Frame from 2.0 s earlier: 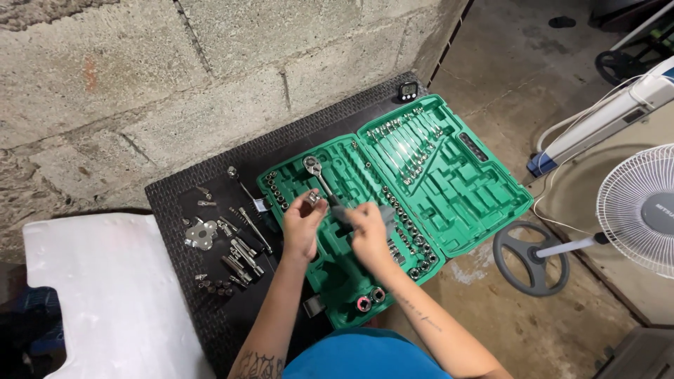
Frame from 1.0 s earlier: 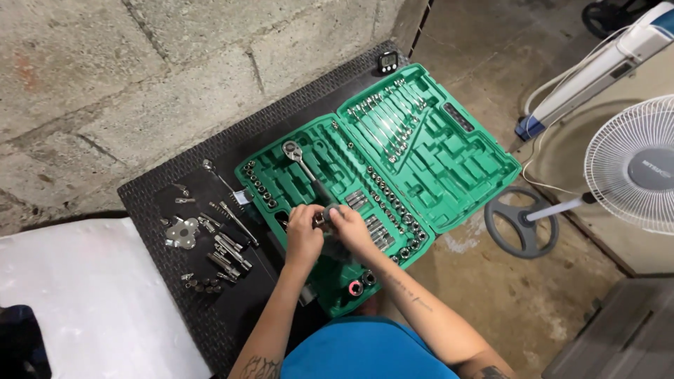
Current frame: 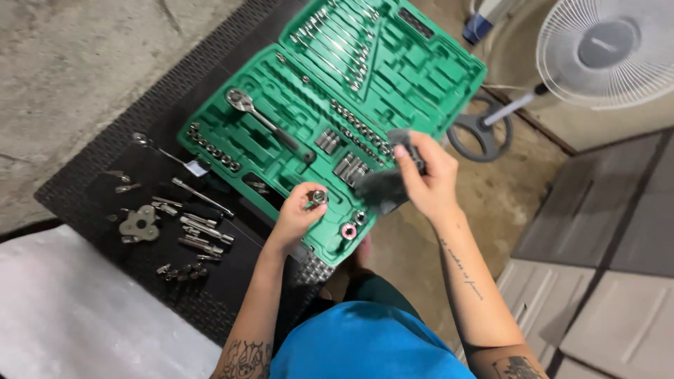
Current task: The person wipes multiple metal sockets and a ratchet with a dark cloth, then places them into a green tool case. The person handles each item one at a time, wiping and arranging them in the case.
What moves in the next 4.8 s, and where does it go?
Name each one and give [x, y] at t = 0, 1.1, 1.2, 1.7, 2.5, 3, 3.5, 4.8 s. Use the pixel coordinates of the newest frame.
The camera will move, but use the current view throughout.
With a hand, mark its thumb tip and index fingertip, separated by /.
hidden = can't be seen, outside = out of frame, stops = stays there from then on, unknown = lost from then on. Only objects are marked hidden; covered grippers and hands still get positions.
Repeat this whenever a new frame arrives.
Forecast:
dark gray cloth: [390, 179] [485, 213] [481, 209] [378, 234] [275, 227] [285, 225] [293, 227] [273, 232]
large chrome socket: [317, 198] [372, 209] [361, 221] stops
left hand: [326, 208]/[326, 191] [377, 212]/[377, 197] [370, 203]/[369, 190] [345, 193]/[345, 184] [157, 255]/[155, 247] [188, 233]/[187, 236] [199, 232]/[198, 228] [214, 266]/[206, 262]
right hand: [399, 149]/[400, 136] [479, 181]/[482, 170] [474, 180]/[476, 168] [340, 197]/[331, 182] [217, 221]/[210, 212] [249, 220]/[245, 209] [238, 240]/[227, 216] [253, 230]/[241, 213]

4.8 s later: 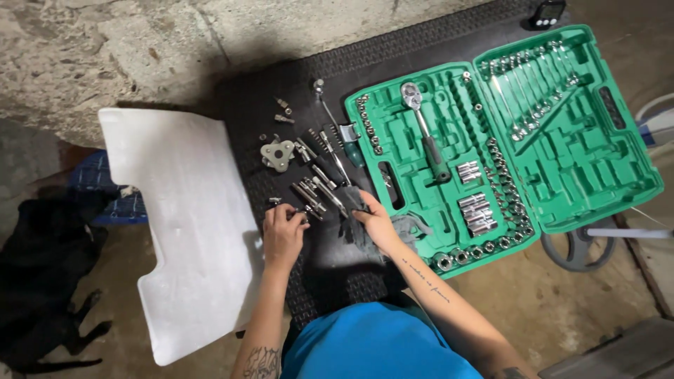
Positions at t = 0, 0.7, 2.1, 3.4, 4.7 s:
dark gray cloth: [369, 225] [416, 237] [462, 267] [442, 249] [452, 253]
small chrome socket: [292, 214] [397, 199] [489, 208] [454, 217] [470, 211]
left hand: [308, 225]/[304, 217] [388, 199]/[389, 194] [492, 210]/[497, 200] [459, 227]/[444, 182] [467, 217]/[477, 201]
right hand: [354, 213]/[350, 193] [424, 221]/[419, 205] [490, 238]/[486, 222] [466, 216]/[461, 210] [539, 219]/[512, 223]

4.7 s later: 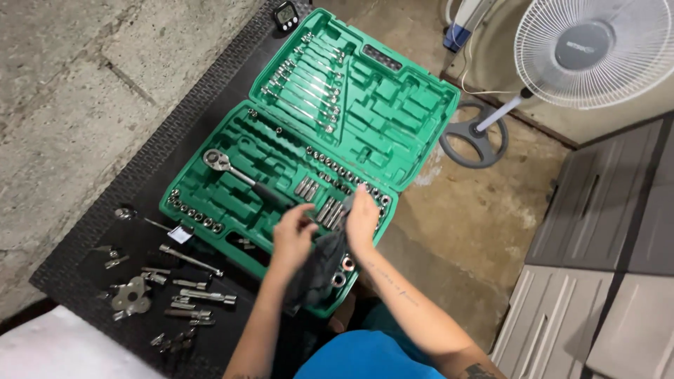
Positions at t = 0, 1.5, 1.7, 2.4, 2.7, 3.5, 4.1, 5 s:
dark gray cloth: [321, 265] [330, 228] [322, 221] [208, 306] [220, 300] [219, 308] [229, 267] [236, 266]
small chrome socket: [312, 219] [301, 179] hidden hidden hidden hidden hidden hidden
small chrome socket: hidden hidden hidden hidden [167, 332] [184, 277] [188, 257] [219, 253]
left hand: [314, 226]/[311, 208] [299, 185]/[297, 167] [277, 194]/[272, 183] [159, 346]/[151, 343] [183, 334]/[171, 329] [171, 288]/[168, 283] [195, 258]/[182, 250] [220, 254]/[192, 233]
right hand: [364, 187]/[352, 202] [356, 164]/[343, 175] [332, 165]/[321, 182] [180, 295]/[174, 304] [188, 296]/[179, 302] [196, 279]/[185, 277] [224, 248]/[212, 245] [226, 244]/[214, 251]

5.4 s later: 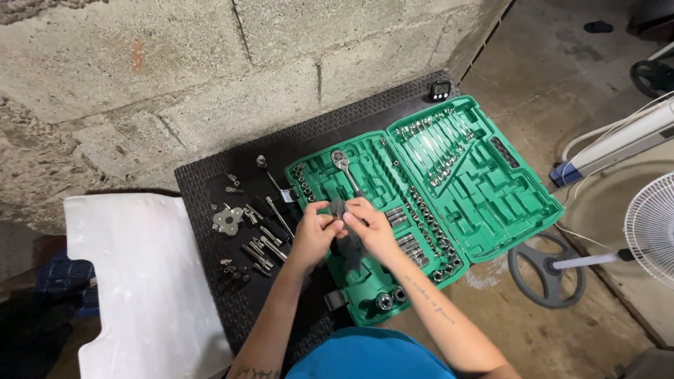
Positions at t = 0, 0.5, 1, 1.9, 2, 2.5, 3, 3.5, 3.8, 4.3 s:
dark gray cloth: [349, 238] [361, 231] [357, 237] [388, 254] [391, 254] [404, 266] [408, 260] [404, 258] [383, 248] [295, 266]
small chrome socket: [339, 219] [349, 221] [342, 207] [389, 206] [393, 207] [401, 200] [404, 202] hidden hidden hidden
left hand: [342, 222]/[330, 204] [348, 222]/[352, 216] [346, 205]/[354, 201] [388, 208]/[386, 198] [393, 210]/[391, 201] [399, 202]/[399, 194] [399, 205]/[404, 199] [389, 208]/[391, 201] [339, 220]/[340, 214] [236, 277]/[230, 273]
right hand: [345, 218]/[337, 213] [368, 200]/[359, 198] [362, 223]/[359, 213] [408, 218]/[394, 219] [412, 220]/[398, 220] [445, 235]/[435, 232] [442, 227]/[431, 224] [437, 223]/[427, 219] [396, 217]/[385, 218] [290, 245]/[281, 247]

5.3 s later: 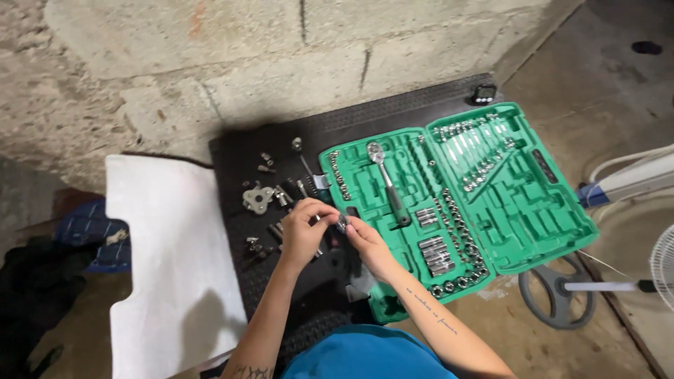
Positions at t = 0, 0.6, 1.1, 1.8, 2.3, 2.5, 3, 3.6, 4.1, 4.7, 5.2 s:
dark gray cloth: [352, 258] [373, 251] [387, 225] [393, 226] [393, 217] [402, 210] [389, 220] [415, 238] [429, 251] [441, 264] [439, 263]
small chrome socket: [340, 223] [363, 205] [377, 219] [387, 220] [385, 218] [384, 214] [375, 200] [410, 202] [427, 215] [433, 198] [430, 204]
left hand: [335, 215]/[333, 211] [373, 210]/[371, 194] [386, 224]/[373, 191] [395, 226]/[385, 211] [391, 221]/[394, 213] [387, 218]/[397, 215] [380, 206]/[393, 200] [405, 200]/[418, 197] [431, 217]/[438, 217] [432, 200]/[433, 193] [428, 208]/[430, 199]
right hand: [348, 226]/[334, 221] [389, 214]/[375, 220] [387, 222]/[385, 216] [398, 215]/[393, 213] [403, 218]/[397, 208] [407, 208]/[400, 196] [393, 224]/[391, 206] [424, 232]/[418, 216] [441, 230]/[433, 222] [466, 238]/[459, 232] [464, 237]/[454, 232]

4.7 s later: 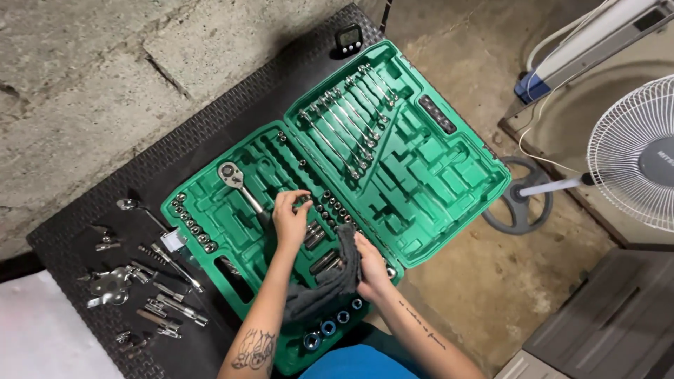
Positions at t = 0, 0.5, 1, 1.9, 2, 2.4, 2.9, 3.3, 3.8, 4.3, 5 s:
dark gray cloth: [331, 280] [330, 277] [312, 276] [161, 343] [164, 343] [169, 340] [149, 356] [185, 368] outside [188, 329] [155, 334]
small chrome socket: hidden hidden hidden hidden hidden [129, 329] [126, 329] [172, 333] [171, 363] [172, 300] [153, 310]
left hand: [309, 202]/[305, 194] [311, 209]/[310, 198] [281, 213]/[280, 203] [137, 344]/[114, 339] [142, 340]/[121, 337] [139, 329]/[126, 328] [139, 331]/[126, 328] [191, 342]/[182, 335] [164, 370]/[187, 367] [172, 309]/[191, 303] [141, 305]/[173, 298]
right hand: [354, 238]/[345, 233] [353, 235]/[342, 232] [336, 229]/[321, 228] [143, 332]/[134, 320] [148, 332]/[137, 321] [161, 324]/[148, 312] [154, 338]/[143, 318] [172, 348]/[168, 339] [167, 359]/[170, 351] [187, 299]/[183, 279] [166, 329]/[148, 325]

